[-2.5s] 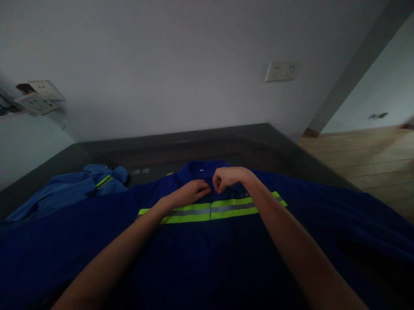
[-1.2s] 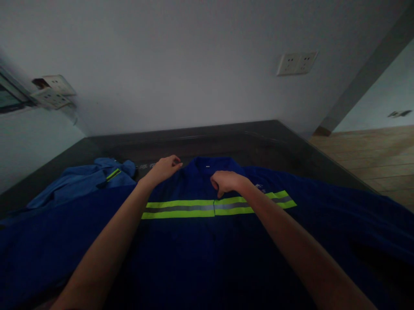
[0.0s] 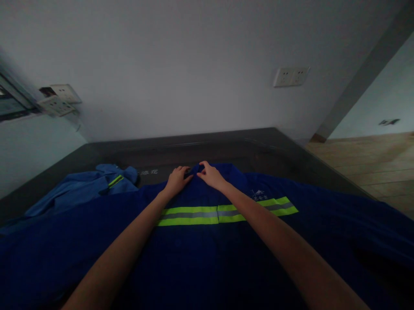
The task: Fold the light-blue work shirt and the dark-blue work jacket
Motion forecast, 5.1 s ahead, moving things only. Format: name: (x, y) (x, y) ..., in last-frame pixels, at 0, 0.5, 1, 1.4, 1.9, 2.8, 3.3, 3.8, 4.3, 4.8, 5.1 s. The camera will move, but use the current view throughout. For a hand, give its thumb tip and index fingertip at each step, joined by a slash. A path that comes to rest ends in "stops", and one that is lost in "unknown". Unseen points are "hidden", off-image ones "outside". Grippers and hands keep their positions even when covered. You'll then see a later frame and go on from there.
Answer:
left hand: (192, 176)/(190, 170) (193, 175)/(191, 169) (197, 166)/(196, 161) (198, 169)/(200, 165) (196, 165)/(198, 162) (197, 166)/(198, 165) (198, 166)/(198, 164) (199, 167)/(198, 165) (189, 165)/(191, 169) (188, 171)/(190, 172) (190, 172)/(190, 171)
right hand: (198, 174)/(198, 165) (195, 169)/(193, 164) (219, 161)/(215, 158) (230, 170)/(226, 165) (230, 164)/(226, 162) (230, 167)/(227, 164) (231, 164)/(226, 162) (230, 163)/(225, 162) (220, 162)/(217, 162) (194, 171)/(192, 166) (198, 167)/(192, 166)

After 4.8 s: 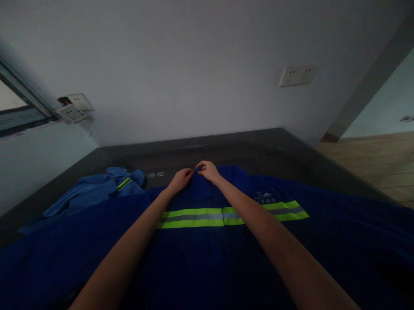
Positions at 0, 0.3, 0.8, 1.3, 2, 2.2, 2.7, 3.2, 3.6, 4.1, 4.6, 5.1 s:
left hand: (193, 173)/(195, 174) (195, 175)/(195, 173) (204, 173)/(197, 171) (199, 172)/(196, 168) (199, 171)/(198, 167) (196, 170)/(196, 166) (201, 173)/(199, 168) (193, 173)/(194, 175) (188, 174)/(184, 180) (183, 178)/(182, 175) (207, 183)/(203, 172) (207, 182)/(203, 172)
right hand: (199, 173)/(197, 168) (203, 170)/(196, 168) (204, 168)/(199, 168) (200, 170)/(197, 171) (202, 170)/(198, 171) (202, 171)/(196, 171) (201, 168)/(199, 168) (203, 166)/(202, 167) (203, 165)/(202, 166) (203, 169)/(201, 169) (201, 166)/(202, 165) (236, 174)/(236, 166)

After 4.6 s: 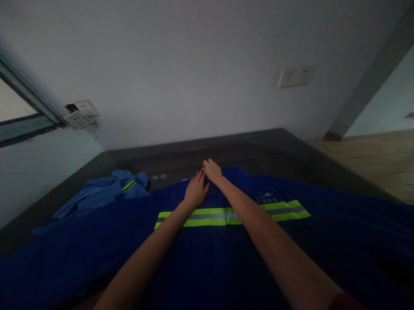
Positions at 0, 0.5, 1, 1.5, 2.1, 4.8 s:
dark-blue work jacket: (224, 240) (227, 244) (227, 246) (227, 250) (229, 242) (222, 263)
left hand: (209, 184)/(205, 174) (209, 184)/(205, 174) (209, 184)/(204, 173) (223, 193)/(224, 182) (223, 206)/(229, 193) outside
right hand: (203, 168)/(203, 167) (237, 175)/(237, 167) (232, 185)/(238, 173) (232, 184)/(237, 173) (232, 184)/(237, 173) (137, 246)/(153, 214)

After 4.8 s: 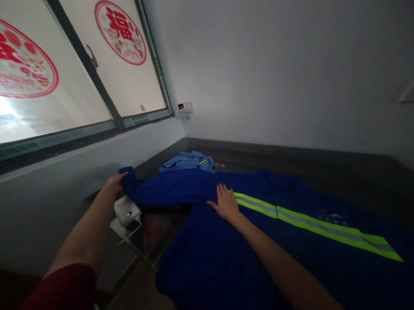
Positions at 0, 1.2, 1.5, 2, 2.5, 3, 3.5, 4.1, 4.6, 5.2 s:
dark-blue work jacket: (265, 245) (266, 245) (265, 248) (269, 254) (269, 256) (256, 241) (251, 236) (253, 239) (253, 241) (253, 245)
left hand: (131, 169)/(130, 173) (264, 239)/(276, 226) (210, 213)/(225, 193) (195, 205)/(201, 198) (196, 209)/(200, 205) (201, 195)/(197, 202) (200, 188)/(204, 185) (206, 194)/(207, 192) (205, 210)/(201, 203) (198, 204)/(198, 201)
right hand: (208, 198)/(218, 186) (291, 206)/(292, 187) (316, 210)/(309, 197) (378, 265)/(370, 235) unknown

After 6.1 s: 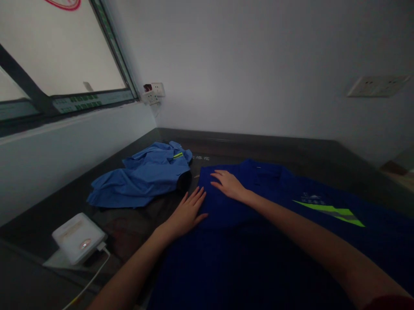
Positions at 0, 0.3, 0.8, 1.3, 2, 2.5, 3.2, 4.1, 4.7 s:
dark-blue work jacket: (254, 237) (259, 241) (259, 249) (261, 241) (258, 234) (256, 231) (251, 219) (277, 228) (273, 230)
left hand: (207, 214)/(208, 194) (207, 217)/(207, 196) (209, 200)/(210, 188) (240, 182)/(237, 173) (228, 166)/(224, 165) (227, 163)/(227, 162) (226, 156)/(225, 155) (232, 150)/(231, 149) (241, 187)/(243, 182)

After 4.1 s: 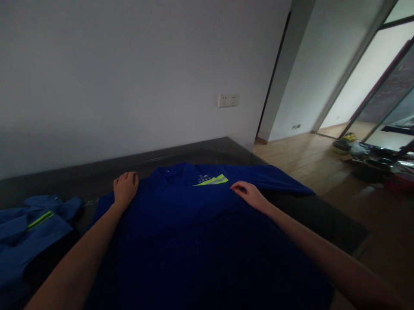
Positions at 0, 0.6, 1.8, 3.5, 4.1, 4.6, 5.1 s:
dark-blue work jacket: (197, 236) (192, 242) (185, 248) (187, 238) (188, 235) (193, 247) (187, 247)
left hand: (138, 176)/(138, 174) (150, 217)/(154, 208) (125, 221)/(120, 208) (247, 206)/(245, 194) (246, 205)/(245, 192) (163, 197)/(168, 197) (197, 195)/(210, 191)
right hand: (234, 189)/(231, 189) (230, 195)/(227, 190) (220, 208)/(215, 196) (278, 171)/(272, 170) (271, 150)/(276, 137) (212, 234)/(196, 233) (213, 237)/(198, 230)

